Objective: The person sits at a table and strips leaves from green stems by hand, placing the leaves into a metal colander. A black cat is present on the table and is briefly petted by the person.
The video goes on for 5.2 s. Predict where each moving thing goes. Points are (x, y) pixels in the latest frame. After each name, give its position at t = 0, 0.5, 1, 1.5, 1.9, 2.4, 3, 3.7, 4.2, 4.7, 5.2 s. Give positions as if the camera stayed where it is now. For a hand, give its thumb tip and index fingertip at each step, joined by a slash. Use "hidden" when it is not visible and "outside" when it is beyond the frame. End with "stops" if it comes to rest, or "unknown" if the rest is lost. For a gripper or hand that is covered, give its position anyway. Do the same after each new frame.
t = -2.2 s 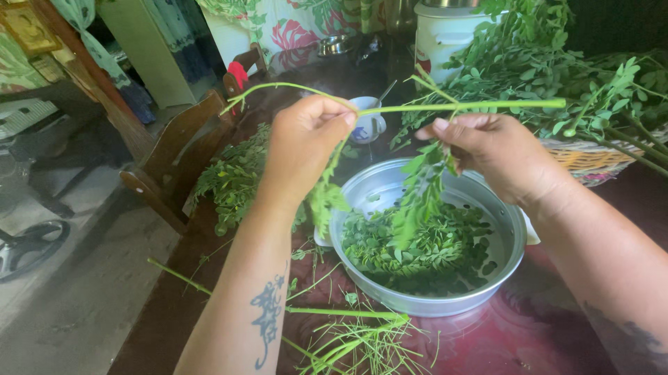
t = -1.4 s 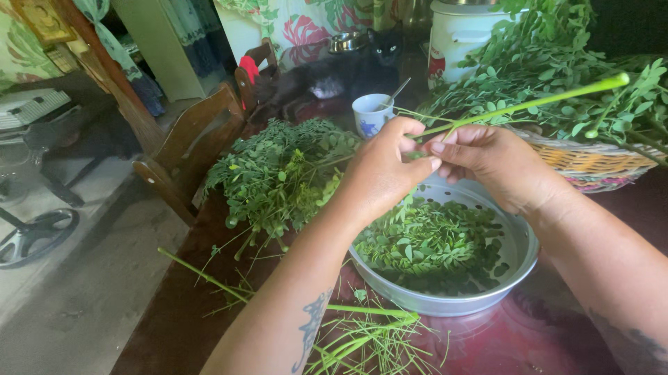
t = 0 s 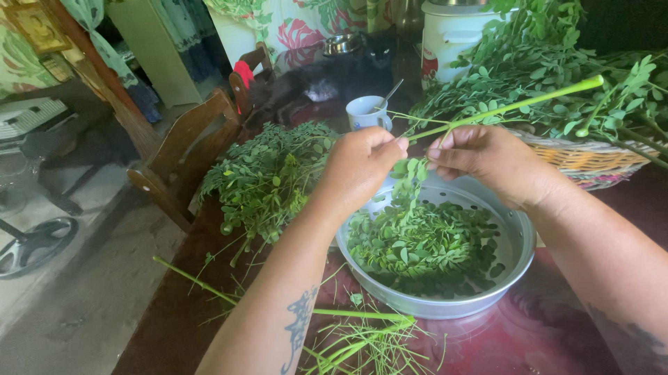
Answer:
left hand: (405, 145)/(399, 151) (411, 158)/(405, 159) (405, 148)/(399, 150) (409, 164)/(403, 161) (401, 156)/(396, 154) (408, 152)/(414, 151) (417, 166)/(415, 163) (418, 175)/(413, 170) (408, 181)/(404, 177) (423, 184)/(413, 177) (412, 175)/(406, 168)
right hand: (436, 156)/(431, 158) (433, 152)/(431, 158) (437, 149)/(434, 156) (438, 153)/(434, 158) (443, 146)/(440, 152) (443, 154)/(434, 156) (441, 160)/(431, 160) (445, 155)/(436, 158) (449, 151)/(443, 154) stops

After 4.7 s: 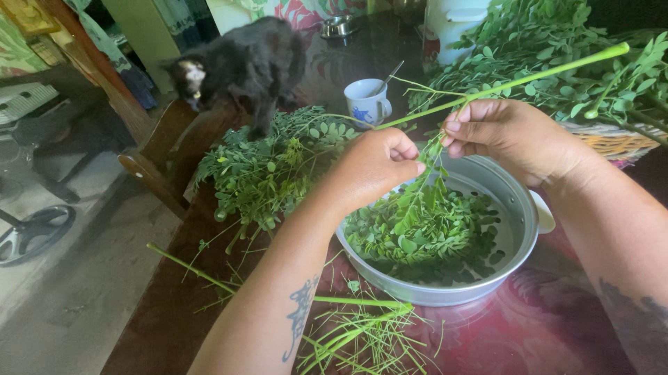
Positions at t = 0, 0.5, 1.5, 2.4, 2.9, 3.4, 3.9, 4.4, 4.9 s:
left hand: (423, 167)/(413, 160) (412, 158)/(406, 151) (419, 169)/(406, 152) (425, 156)/(419, 151) (418, 168)/(411, 164) (415, 163)/(411, 161) (414, 167)/(404, 173) (412, 186)/(402, 179) (414, 168)/(401, 168)

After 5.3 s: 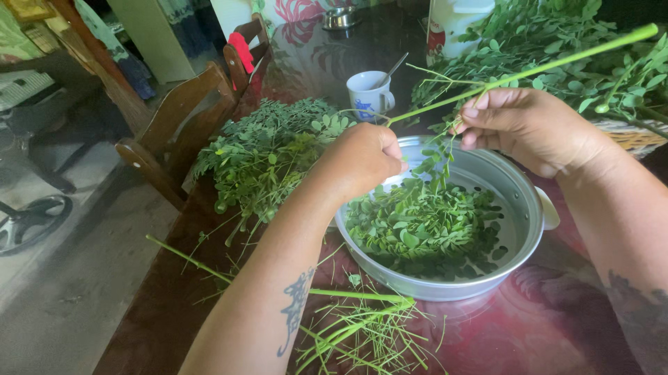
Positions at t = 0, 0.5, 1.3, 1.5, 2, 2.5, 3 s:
long green leafy moringa stem: (480, 91) (470, 93) (464, 99) stops
left hand: (402, 169)/(395, 165) (432, 147)/(428, 150) (427, 151)/(433, 146) (440, 152)/(436, 147) (432, 153)/(421, 156) (428, 166)/(418, 166) (441, 171)/(432, 161)
right hand: (471, 113)/(466, 117) (459, 123)/(454, 124) (453, 148)/(447, 132) stops

